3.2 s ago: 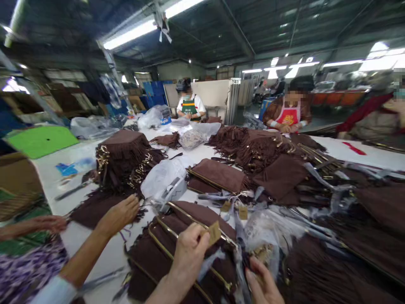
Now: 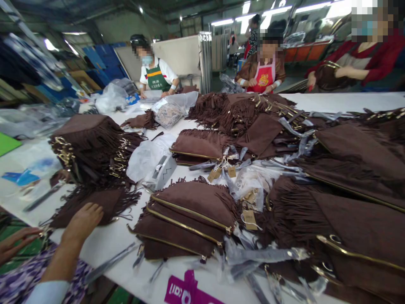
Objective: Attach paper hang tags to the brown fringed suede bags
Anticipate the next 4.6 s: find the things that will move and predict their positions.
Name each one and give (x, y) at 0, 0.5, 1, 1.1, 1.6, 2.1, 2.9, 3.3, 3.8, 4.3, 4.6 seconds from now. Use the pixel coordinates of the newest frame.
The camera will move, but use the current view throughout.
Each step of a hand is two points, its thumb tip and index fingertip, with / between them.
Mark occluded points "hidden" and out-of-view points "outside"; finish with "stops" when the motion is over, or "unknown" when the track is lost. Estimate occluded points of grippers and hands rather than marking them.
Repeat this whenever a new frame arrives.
kraft paper hang tag: (249, 220) (249, 220) (249, 220) (251, 220) (257, 221) (259, 233) (262, 249) (264, 257) (264, 258) hidden hidden
left hand: (101, 213)/(104, 220) (105, 208)/(107, 216) (163, 210)/(165, 203) (197, 246)/(199, 231) (226, 234)/(231, 232) (255, 229)/(252, 222) (247, 241)/(244, 244) (249, 250)/(248, 249) (247, 264)/(242, 264) (237, 255)/(240, 262) (237, 245)/(242, 257)

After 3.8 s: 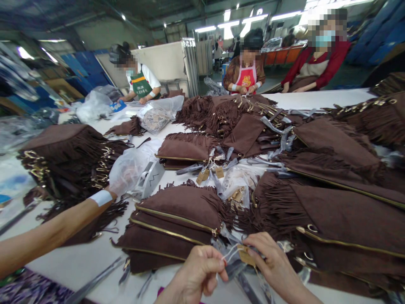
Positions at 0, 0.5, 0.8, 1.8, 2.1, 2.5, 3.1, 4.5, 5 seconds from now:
brown fringed suede bag: (182, 208) (182, 208) (182, 208) (179, 204) (179, 203) (178, 202) (180, 201) (183, 199) (184, 201)
left hand: (227, 265)/(224, 266) (220, 257)/(223, 264) (219, 247)/(225, 258) (216, 232)/(223, 225) (217, 224)/(218, 226) (217, 220)/(217, 221) (216, 219)/(217, 220) (218, 222)/(218, 222) (222, 215)/(219, 219)
right hand: (249, 249)/(243, 249) (225, 261)/(217, 260) (228, 250)/(221, 252) (231, 237)/(227, 243) (232, 235)/(228, 241) (229, 226)/(228, 234) (226, 227)/(223, 234) (224, 221)/(222, 230) (224, 221)/(221, 231)

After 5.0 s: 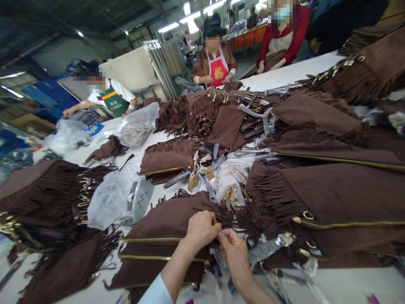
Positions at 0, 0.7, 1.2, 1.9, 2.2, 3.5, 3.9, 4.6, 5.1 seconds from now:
kraft paper hang tag: hidden (230, 259) (229, 260) (229, 263) (229, 262) (228, 260) (225, 254) (220, 259) (212, 250)
left hand: (216, 223)/(215, 228) (211, 213)/(210, 222) (212, 230)/(216, 225) (212, 232)/(215, 227) (213, 233)/(216, 227) (210, 234)/(215, 234) (212, 229)/(213, 228) (215, 260)/(214, 262) (220, 286)/(226, 277)
right hand: (219, 230)/(219, 241) (217, 230)/(215, 233) (218, 226)/(218, 231) (216, 233)/(215, 235) (217, 233)/(217, 237) (218, 228)/(219, 233) (229, 260)/(229, 257) (222, 261)/(227, 261) (218, 252)/(219, 253)

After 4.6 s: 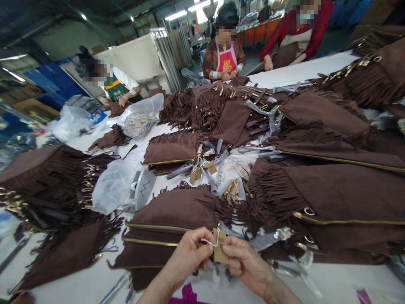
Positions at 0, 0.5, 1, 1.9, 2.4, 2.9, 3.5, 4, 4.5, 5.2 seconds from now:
brown fringed suede bag: (174, 211) (174, 211) (174, 211) (174, 211) (172, 215) (157, 194) (165, 144) (166, 146) stops
brown fringed suede bag: (158, 236) (158, 236) (158, 236) (158, 236) (158, 236) (158, 236) (158, 236) (158, 236) (164, 229) (154, 231)
kraft paper hang tag: (221, 247) (214, 238) (206, 231) (190, 211) hidden hidden hidden hidden hidden hidden
left hand: (217, 247)/(215, 248) (219, 271)/(226, 263) (205, 248)/(206, 234) (184, 218)/(191, 209) unknown
right hand: (223, 248)/(227, 249) (220, 240)/(219, 241) (224, 244)/(220, 243) (227, 238)/(227, 235) (214, 233)/(202, 217) unknown

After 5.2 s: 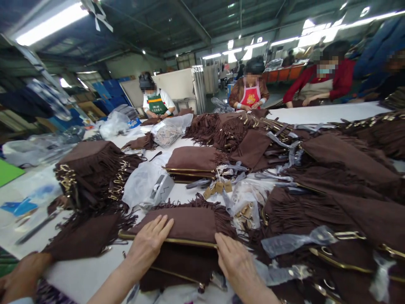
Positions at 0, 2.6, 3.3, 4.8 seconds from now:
brown fringed suede bag: (180, 228) (179, 237) (175, 235) (175, 231)
left hand: (153, 238)/(173, 223) (231, 274)/(224, 253) (202, 264)/(212, 249) (211, 235)/(209, 235)

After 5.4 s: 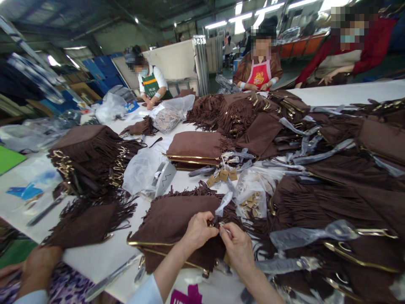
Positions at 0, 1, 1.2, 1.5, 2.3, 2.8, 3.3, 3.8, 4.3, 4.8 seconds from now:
kraft paper hang tag: hidden (230, 265) (229, 265) (228, 265) (229, 264) (229, 264) (228, 252) (225, 245) (227, 258) (229, 260)
left hand: (216, 231)/(214, 229) (215, 236)/(221, 237) (220, 233)/(221, 239) (217, 237)/(219, 240) (220, 232)/(220, 238) (218, 228)/(219, 233) (207, 214)/(208, 220) (213, 225)/(211, 216) (228, 238)/(227, 237) (224, 238)/(223, 241)
right hand: (223, 228)/(221, 233) (227, 241)/(230, 253) (227, 241)/(230, 253) (227, 241)/(231, 253) (226, 241)/(228, 252) (227, 242)/(224, 250) (225, 235)/(218, 231) (221, 226)/(216, 228) (228, 234)/(225, 237) (231, 241)/(228, 239)

